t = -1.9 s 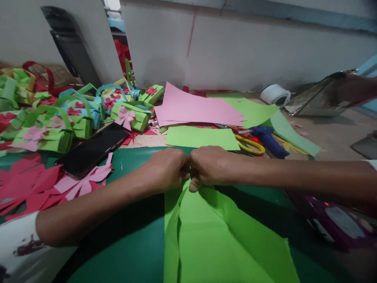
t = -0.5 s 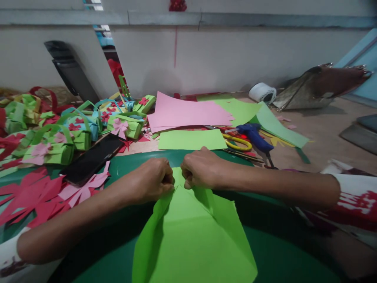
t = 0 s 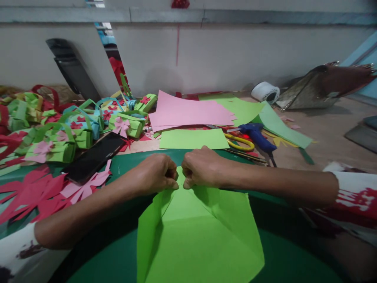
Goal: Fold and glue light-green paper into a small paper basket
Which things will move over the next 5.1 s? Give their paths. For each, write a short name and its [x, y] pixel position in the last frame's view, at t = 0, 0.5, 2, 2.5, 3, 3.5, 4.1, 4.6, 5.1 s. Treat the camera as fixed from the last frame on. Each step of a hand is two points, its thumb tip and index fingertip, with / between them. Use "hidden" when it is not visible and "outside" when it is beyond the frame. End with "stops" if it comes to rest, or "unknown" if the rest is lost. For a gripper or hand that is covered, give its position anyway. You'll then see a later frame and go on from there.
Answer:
folded light-green paper sheet: [197, 230] [196, 226] [155, 227] [166, 219] [181, 205] [190, 219] [188, 220] [189, 226] [193, 232]
left hand: [175, 185]/[171, 185] [175, 191]/[176, 186] [177, 166]/[175, 161] [184, 179]/[182, 181] [183, 167]/[187, 164] [188, 172]/[182, 169] [189, 167]/[181, 167] [187, 162]/[182, 171] [183, 179]/[177, 186]
right hand: [186, 188]/[190, 181] [190, 189]/[184, 162] [196, 195]/[198, 190] [198, 167]/[199, 170] [192, 159]/[196, 159] [191, 171]/[201, 176] [191, 173]/[199, 180] [190, 173]/[196, 180] [192, 169]/[200, 174]

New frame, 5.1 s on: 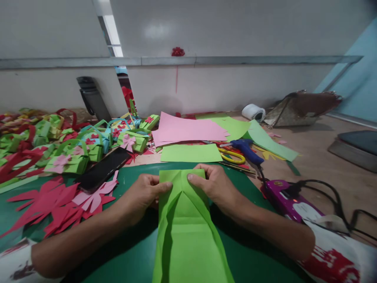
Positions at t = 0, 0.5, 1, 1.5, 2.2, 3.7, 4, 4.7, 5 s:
folded light-green paper sheet: [187, 230] [183, 228] [180, 219] [182, 223] [173, 219] [171, 207] stops
blue hot glue gun: [244, 149] [244, 149] [244, 149] [239, 147] [234, 127] [229, 140] [256, 132] [230, 161] [237, 163]
yellow paper flower cutout: [267, 153] [267, 153] [267, 153] [244, 150] [197, 143] [184, 151] [182, 153] [244, 174] [244, 174]
left hand: [179, 186]/[175, 193] [172, 184]/[167, 173] [168, 184]/[163, 170] [168, 185]/[165, 171] [162, 183]/[163, 171] [180, 152]/[178, 150] [179, 152]/[174, 155] [224, 148]/[221, 147] [189, 161]/[186, 162]
right hand: [188, 177]/[194, 182] [190, 186]/[186, 166] [210, 175]/[210, 158] [238, 155]/[240, 150] [235, 142]/[235, 145] [238, 144]/[235, 166] [257, 139]/[253, 161] [227, 180]/[221, 188] [233, 183]/[232, 200]

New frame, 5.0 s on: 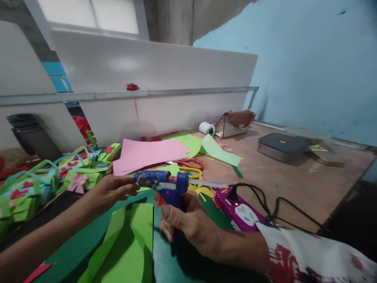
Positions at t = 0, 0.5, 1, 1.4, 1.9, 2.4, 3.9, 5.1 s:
folded light-green paper sheet: [124, 248] [118, 277] [126, 274] [118, 282] outside outside outside outside
blue hot glue gun: [168, 186] [151, 178] [139, 194] [136, 203] [99, 212] [96, 209] [114, 209] [122, 213]
left hand: [137, 191]/[139, 191] [114, 223]/[103, 239] [109, 238]/[103, 235] [100, 243]/[90, 254] [91, 240]/[80, 258] [91, 239]/[79, 258] [91, 240]/[79, 260] [87, 243]/[78, 260]
right hand: [158, 209]/[167, 225] [157, 190]/[163, 204] [141, 211]/[147, 214] [142, 225]/[150, 229] [115, 230]/[129, 235] [111, 227]/[123, 227] [125, 226]/[144, 223] [133, 234]/[153, 228]

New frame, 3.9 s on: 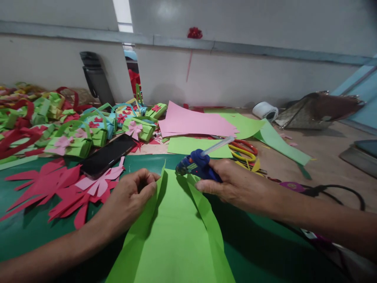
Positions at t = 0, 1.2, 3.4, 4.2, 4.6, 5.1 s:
folded light-green paper sheet: [174, 230] [167, 233] [164, 233] [184, 218] stops
blue hot glue gun: [197, 164] [203, 171] [214, 150] [224, 161] stops
left hand: [160, 182]/[151, 192] [159, 182]/[152, 192] [163, 184]/[156, 195] [168, 197]/[174, 191] [170, 199]/[184, 190] [179, 196]/[189, 185]
right hand: [195, 183]/[211, 187] [203, 192]/[221, 195] [208, 172]/[223, 179] [217, 174]/[210, 179] stops

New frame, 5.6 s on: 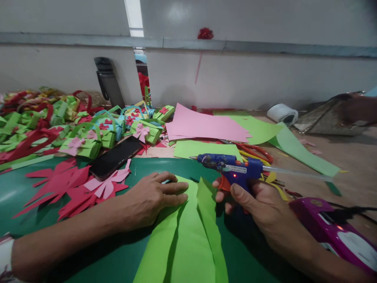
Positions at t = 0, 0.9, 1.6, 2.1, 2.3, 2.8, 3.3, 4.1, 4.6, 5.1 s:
folded light-green paper sheet: [185, 234] [225, 244] [234, 255] [234, 257] [235, 257] [235, 253] stops
blue hot glue gun: [236, 170] [250, 198] [195, 184] [192, 185] [200, 183] [211, 173] [210, 169] [199, 174] [210, 172] [208, 173]
left hand: [174, 201]/[189, 201] [179, 204]/[182, 200] [178, 203]/[180, 202] [178, 203]/[174, 206] [178, 203]/[175, 204] [177, 202]/[172, 206] [176, 202]/[174, 206] [177, 202]/[176, 204] stops
right hand: [226, 183]/[217, 188] [249, 234]/[242, 210] [200, 206]/[220, 207] [198, 202]/[214, 202] [204, 202]/[224, 200] [213, 193]/[232, 190] [212, 187]/[236, 184] [201, 191]/[225, 192] [212, 188]/[235, 188] [210, 191]/[231, 190]

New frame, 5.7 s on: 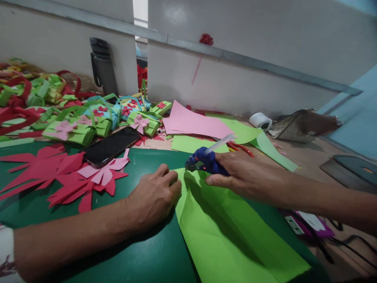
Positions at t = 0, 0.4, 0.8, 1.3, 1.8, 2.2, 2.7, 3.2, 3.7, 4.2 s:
folded light-green paper sheet: [227, 228] [227, 229] [227, 228] [225, 228] [223, 227] [215, 227] [215, 224] [213, 226] [198, 216] [198, 217]
blue hot glue gun: [204, 160] [209, 165] [214, 173] [219, 179] [235, 168] [245, 161] [240, 163] [245, 166] stops
left hand: [179, 188]/[176, 190] [177, 189]/[176, 190] [178, 189]/[176, 190] [177, 188]/[176, 190] [178, 189]/[178, 189] [179, 190]/[182, 189] [179, 190]/[181, 191] [180, 190]/[181, 190] [180, 185]/[183, 190] [177, 182]/[186, 185]
right hand: [205, 177]/[220, 177] [210, 181]/[229, 183] [217, 190]/[233, 192] [220, 197]/[231, 196] unknown

